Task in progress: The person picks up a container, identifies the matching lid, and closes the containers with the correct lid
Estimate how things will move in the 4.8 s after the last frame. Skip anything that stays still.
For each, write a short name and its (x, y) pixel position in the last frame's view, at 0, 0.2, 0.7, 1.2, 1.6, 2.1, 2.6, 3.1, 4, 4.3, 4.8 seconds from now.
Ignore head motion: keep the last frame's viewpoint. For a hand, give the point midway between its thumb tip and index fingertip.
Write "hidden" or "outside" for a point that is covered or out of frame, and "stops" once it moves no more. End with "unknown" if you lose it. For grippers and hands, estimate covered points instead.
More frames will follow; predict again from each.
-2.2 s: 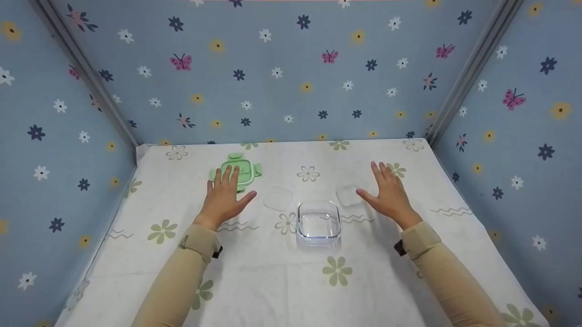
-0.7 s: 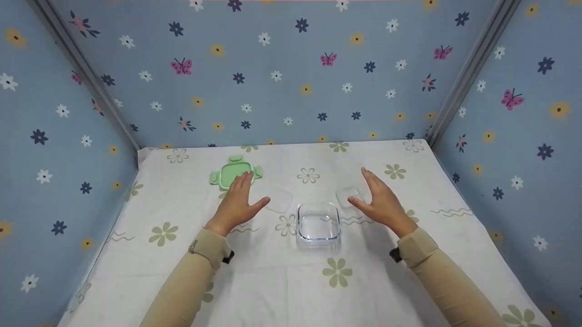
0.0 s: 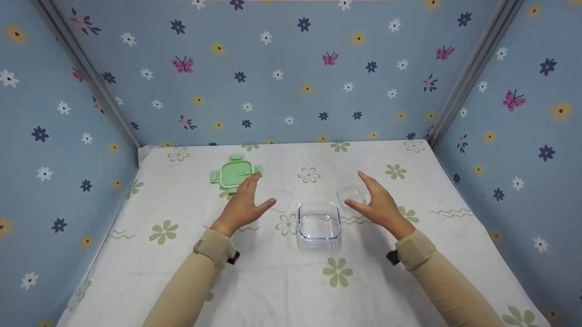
left hand: (261, 182) (262, 183) (264, 185) (268, 188) (270, 191) (275, 194) (282, 198) (287, 203) (293, 210) stops
right hand: (346, 183) (345, 184) (341, 187) (336, 194) (334, 200) (332, 204) (331, 207) (331, 208) (330, 210) stops

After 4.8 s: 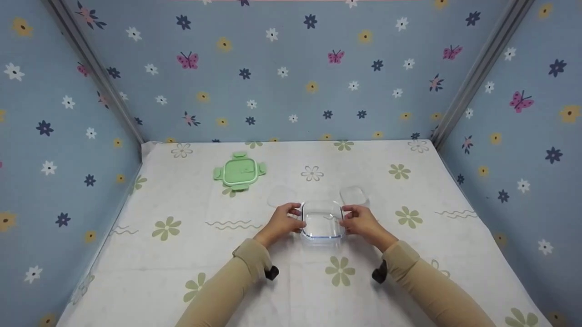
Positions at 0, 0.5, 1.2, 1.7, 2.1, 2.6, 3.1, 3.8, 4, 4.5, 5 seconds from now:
clear square glass container: (322, 223) (321, 223) (312, 230) stops
left hand: (298, 211) (295, 213) (289, 219) (285, 222) (285, 222) (277, 212) (267, 199) (261, 188) (259, 186) (252, 185) (247, 184)
right hand: (334, 212) (332, 214) (325, 219) (323, 222) stops

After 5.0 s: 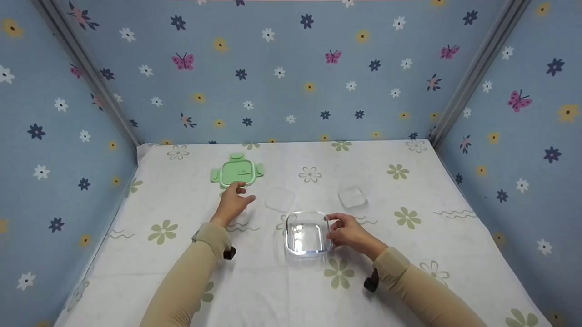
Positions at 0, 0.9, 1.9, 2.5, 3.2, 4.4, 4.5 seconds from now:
green snap-lock lid: (237, 173) (237, 173) (237, 172) (237, 176) (240, 189) stops
left hand: (244, 186) (234, 184) (231, 185) (234, 189) (235, 204) (213, 189) (211, 188)

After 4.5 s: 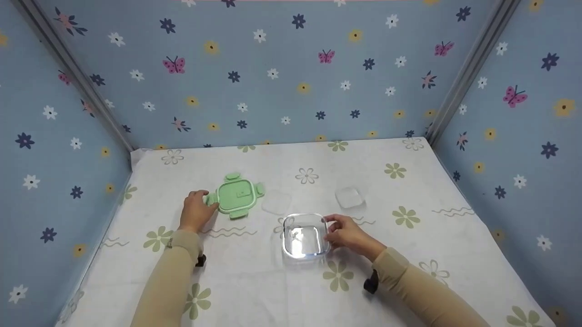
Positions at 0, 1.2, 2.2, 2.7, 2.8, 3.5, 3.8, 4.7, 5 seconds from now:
left hand: (207, 193) (206, 194) (210, 189) (212, 187) (212, 187) (217, 187) stops

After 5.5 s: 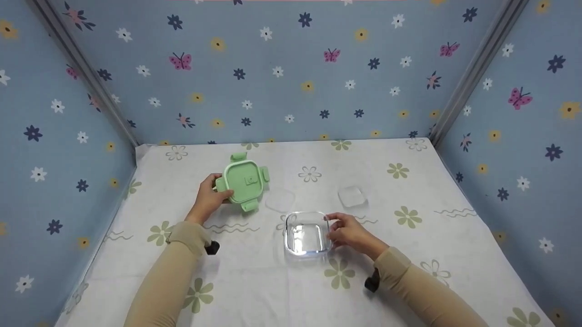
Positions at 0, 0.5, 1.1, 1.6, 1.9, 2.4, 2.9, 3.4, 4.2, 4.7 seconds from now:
green snap-lock lid: (243, 182) (248, 179) (256, 177) (267, 177) (273, 177) (283, 178) (293, 182) (300, 187) (302, 192) (301, 194)
left hand: (225, 179) (229, 177) (238, 175) (247, 175) (251, 175) (261, 176) (271, 179) (278, 185) (280, 190) (278, 192)
right hand: (320, 224) (320, 223) (320, 223) (319, 216) (319, 204) (318, 191) (316, 178) (315, 175) (315, 181) (316, 189)

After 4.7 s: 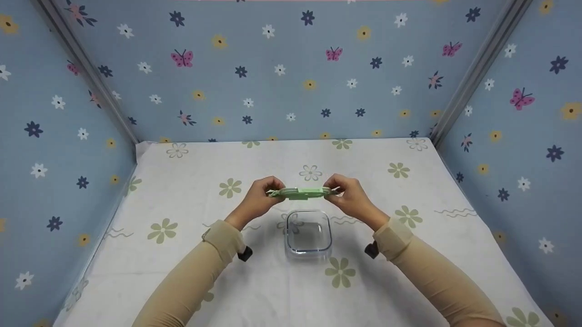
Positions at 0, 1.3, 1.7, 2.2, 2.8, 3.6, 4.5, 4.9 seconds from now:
green snap-lock lid: (302, 193) (305, 202) (305, 203) (304, 201) (303, 199) (305, 201) (307, 208) (307, 211)
right hand: (318, 188) (322, 202) (322, 205) (320, 205) (322, 196) (321, 185) (320, 195) (320, 199)

